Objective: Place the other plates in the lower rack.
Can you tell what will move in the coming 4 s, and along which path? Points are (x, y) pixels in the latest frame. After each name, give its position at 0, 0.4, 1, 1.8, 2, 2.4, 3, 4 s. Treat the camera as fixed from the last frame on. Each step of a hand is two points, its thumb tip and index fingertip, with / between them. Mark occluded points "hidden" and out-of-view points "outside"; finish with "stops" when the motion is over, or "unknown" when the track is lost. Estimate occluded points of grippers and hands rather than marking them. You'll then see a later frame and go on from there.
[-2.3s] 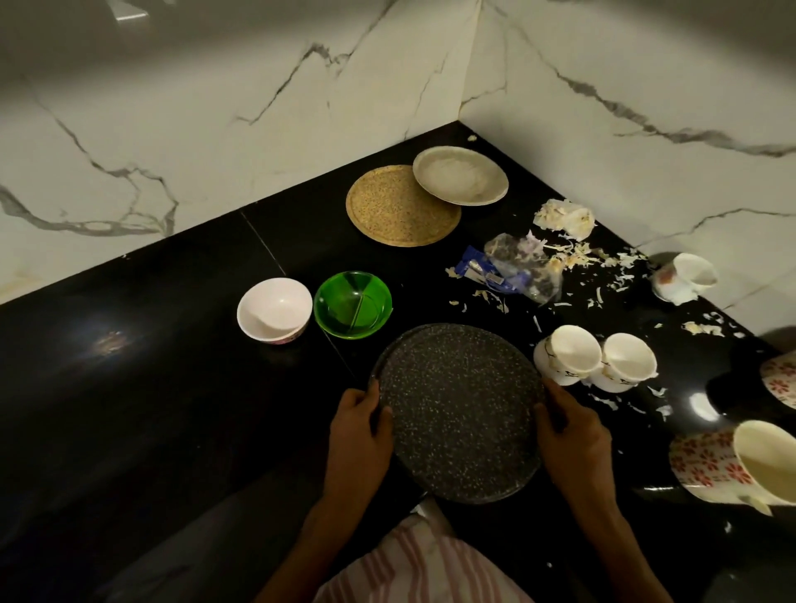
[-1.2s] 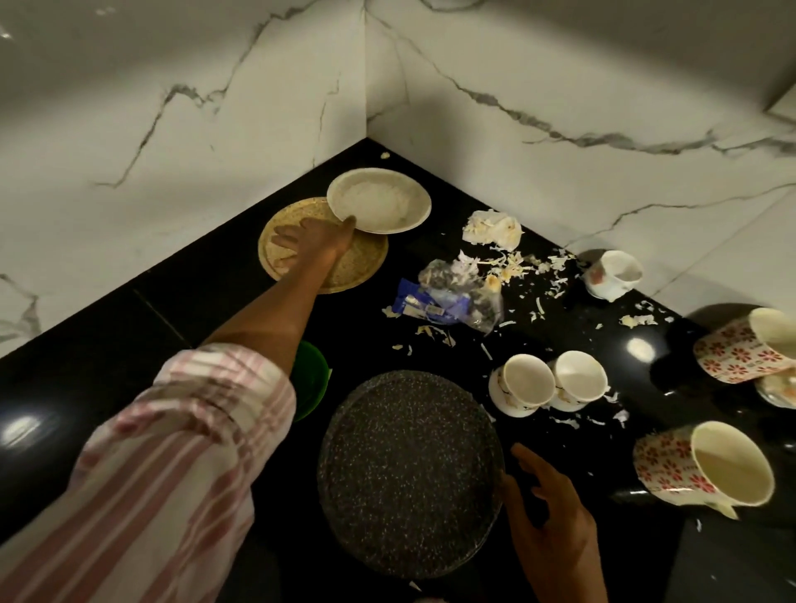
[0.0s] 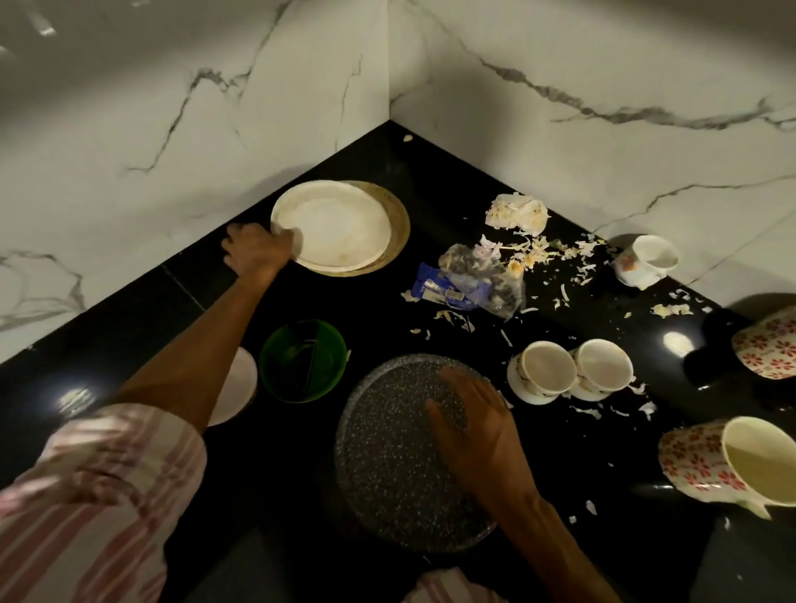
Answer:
off-white plate: (331, 225) (315, 239) (355, 227) (408, 387) (433, 459) (432, 464) (431, 475) outside
tan speckled plate: (393, 224) (393, 224) (362, 230) (407, 425) (438, 500) (435, 511) (435, 530) outside
dark speckled plate: (420, 453) (420, 453) (420, 453) (420, 453) hidden hidden hidden outside
left hand: (294, 232)/(253, 241) (305, 249)/(262, 250) (335, 245)/(306, 239) (351, 401)/(323, 378) (379, 477)/(345, 463) (373, 472)/(350, 461) (362, 458)/(356, 450) outside
right hand: (431, 401)/(438, 371) (402, 381)/(413, 347) (413, 380)/(423, 345) (495, 362)/(494, 333) (508, 408)/(512, 378) (494, 429)/(505, 414) (481, 425)/(494, 424) outside

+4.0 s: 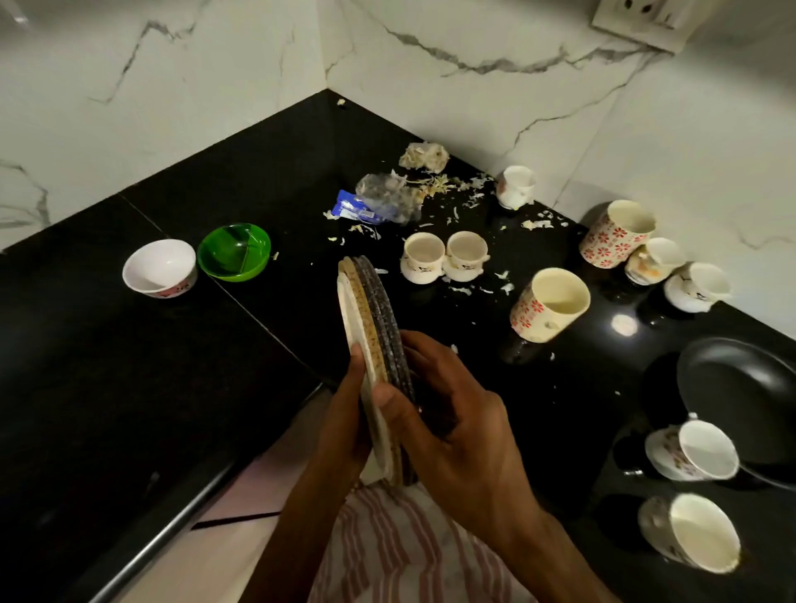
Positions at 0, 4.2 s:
off-white plate: (359, 354) outside
tan speckled plate: (376, 361) outside
dark speckled plate: (387, 357) outside
dark speckled plate: (397, 352) outside
left hand: (365, 370)/(403, 368) outside
right hand: (383, 391)/(398, 331) outside

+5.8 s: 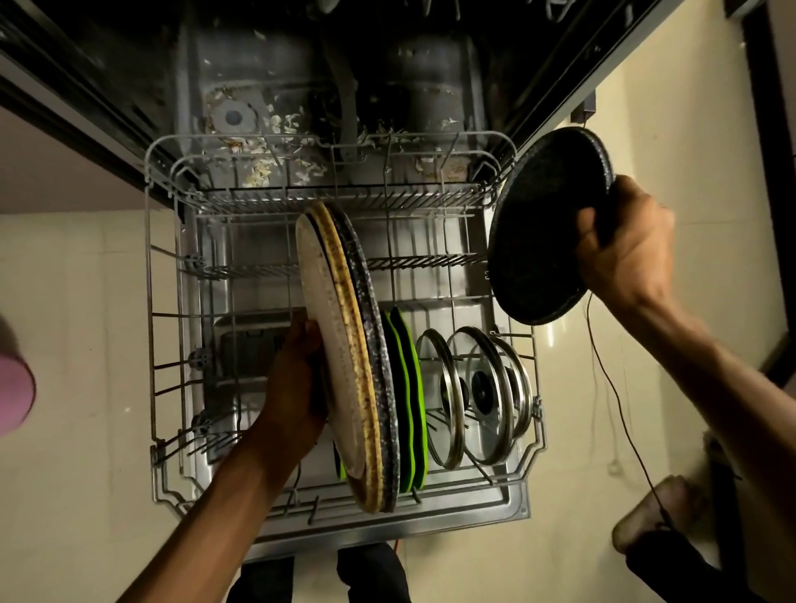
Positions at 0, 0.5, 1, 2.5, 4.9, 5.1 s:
off-white plate: hidden hidden (342, 340) (348, 330) (337, 322) (329, 316)
tan speckled plate: hidden hidden (372, 346) (399, 335) (393, 350) (455, 421)
dark speckled plate: hidden hidden (390, 345) (409, 305) (511, 223) (511, 223)
dark speckled plate: (549, 226) (530, 215) (516, 206) (540, 207) stops

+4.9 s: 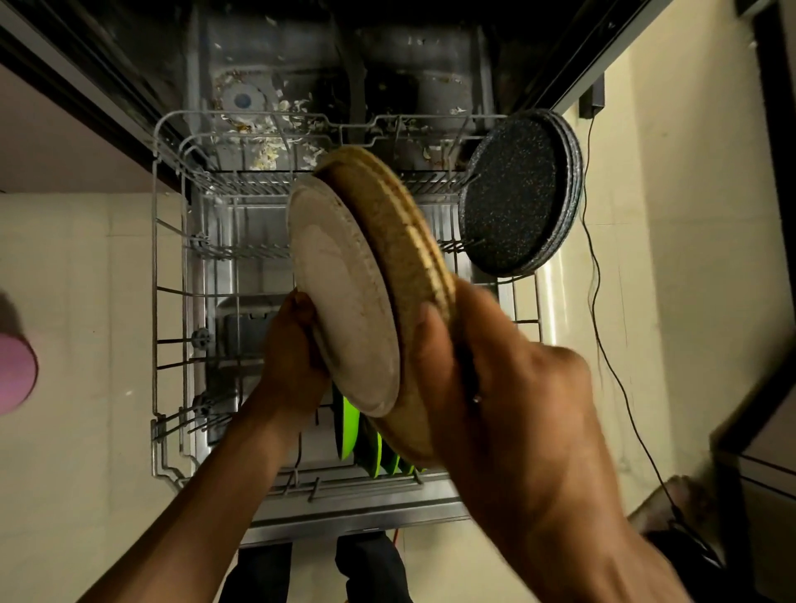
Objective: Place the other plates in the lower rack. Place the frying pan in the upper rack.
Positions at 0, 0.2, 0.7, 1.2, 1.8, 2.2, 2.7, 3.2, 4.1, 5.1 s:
off-white plate: (343, 295) (336, 287) (323, 308) (327, 304) (386, 292) (543, 213) (526, 206) (485, 216) (483, 192) (483, 192)
tan speckled plate: (404, 292) (500, 262) (544, 218) (511, 222) (538, 165) stops
left hand: (309, 299)/(332, 286) (296, 298)/(308, 285) (298, 316)/(309, 310) (301, 308)/(312, 304) (316, 300)/(329, 280) (424, 305)/(408, 277) (389, 305)/(375, 276) (378, 316)/(368, 287) (365, 287)/(336, 222) unknown
right hand: (412, 320)/(398, 301) (587, 230)/(587, 282) (594, 178)/(587, 203) (554, 185)/(544, 203) (521, 207)/(510, 212) (578, 196)/(578, 220) (556, 198)/(560, 201) (513, 187)/(517, 179) (418, 250)/(449, 209) unknown

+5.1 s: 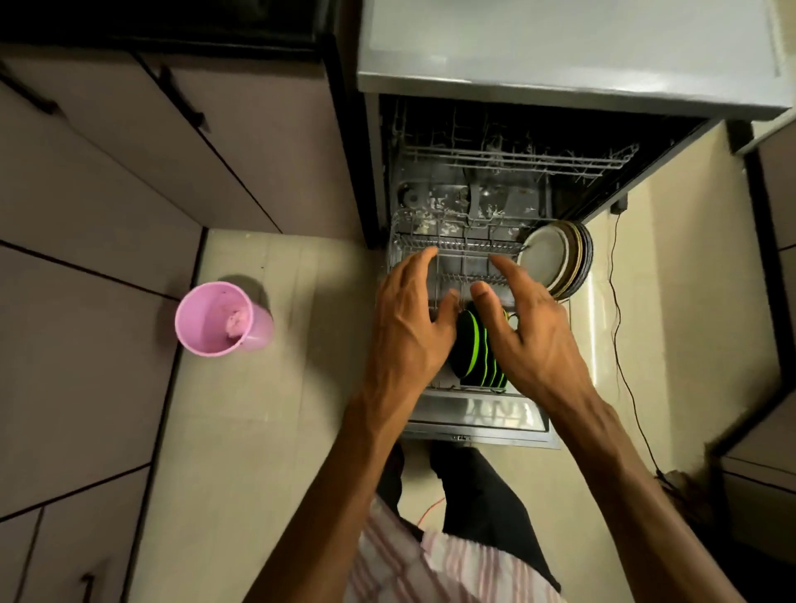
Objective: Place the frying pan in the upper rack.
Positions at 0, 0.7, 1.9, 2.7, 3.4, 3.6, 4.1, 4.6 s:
left hand: (452, 287)/(428, 243) (309, 194)/(251, 139) outside outside outside outside outside outside
right hand: (478, 283)/(488, 247) (321, 205)/(337, 137) outside outside outside outside outside outside

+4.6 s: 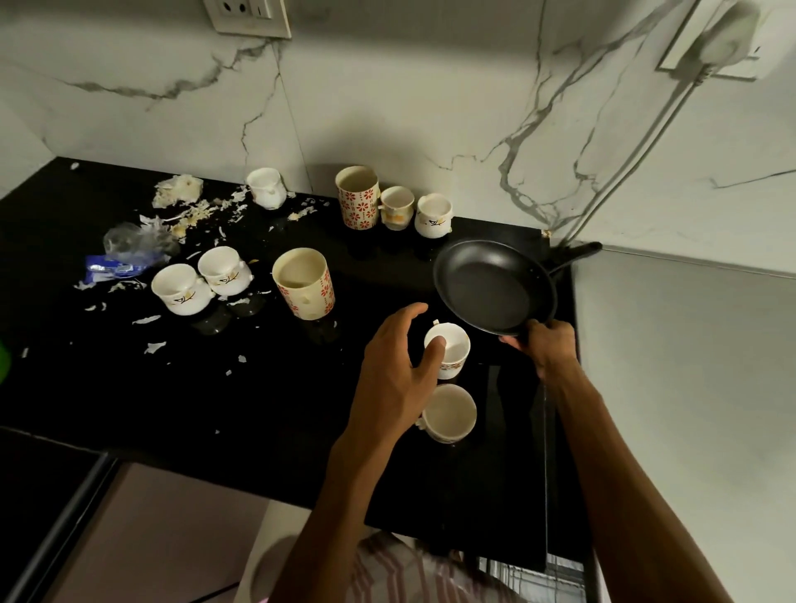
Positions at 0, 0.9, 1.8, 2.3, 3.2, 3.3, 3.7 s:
black and blue frying pan: (494, 287) (382, 369) outside outside outside outside outside
left hand: (439, 334)/(425, 301) (315, 380)/(320, 353) outside outside outside outside outside
right hand: (522, 331)/(517, 328) (454, 452)/(440, 439) outside outside unknown

